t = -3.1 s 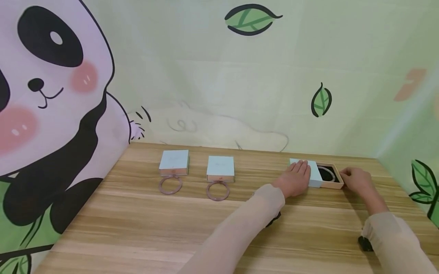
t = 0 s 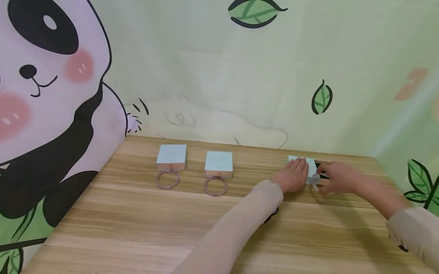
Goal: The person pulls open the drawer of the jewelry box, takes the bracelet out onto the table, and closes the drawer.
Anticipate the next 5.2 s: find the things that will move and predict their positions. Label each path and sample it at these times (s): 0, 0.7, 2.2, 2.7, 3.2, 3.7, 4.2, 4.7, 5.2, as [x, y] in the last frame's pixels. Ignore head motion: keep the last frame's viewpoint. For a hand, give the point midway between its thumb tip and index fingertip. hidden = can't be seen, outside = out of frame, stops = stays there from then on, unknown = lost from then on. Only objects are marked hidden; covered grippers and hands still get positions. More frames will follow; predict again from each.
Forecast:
pale purple bracelet: [320, 183] [309, 196] [312, 199] [312, 199] [312, 199] [312, 199] [312, 199] [312, 199] [304, 193]
left hand: [296, 168] [298, 170] [297, 167] [297, 167] [297, 167] [294, 168] [302, 171] [304, 180] [295, 173]
right hand: [307, 179] [294, 194] unknown

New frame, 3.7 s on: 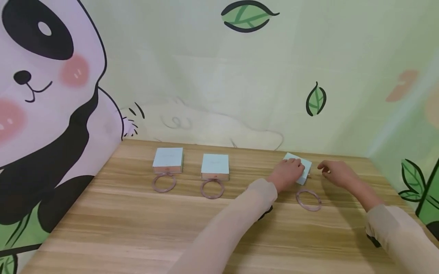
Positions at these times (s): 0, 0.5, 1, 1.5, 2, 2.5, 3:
light blue jewelry box with drawer: [297, 167] [296, 168] [304, 171] [294, 170] [283, 172] [275, 172] [273, 171]
pale purple bracelet: [309, 200] [309, 200] [309, 200] [300, 194] [284, 195] [278, 196] [278, 195]
left hand: [290, 169] [298, 172] [300, 181] [291, 175] [280, 174] [273, 174] [275, 176]
right hand: [311, 169] [317, 172] [317, 172] [314, 173] [303, 171] [288, 169] [285, 170]

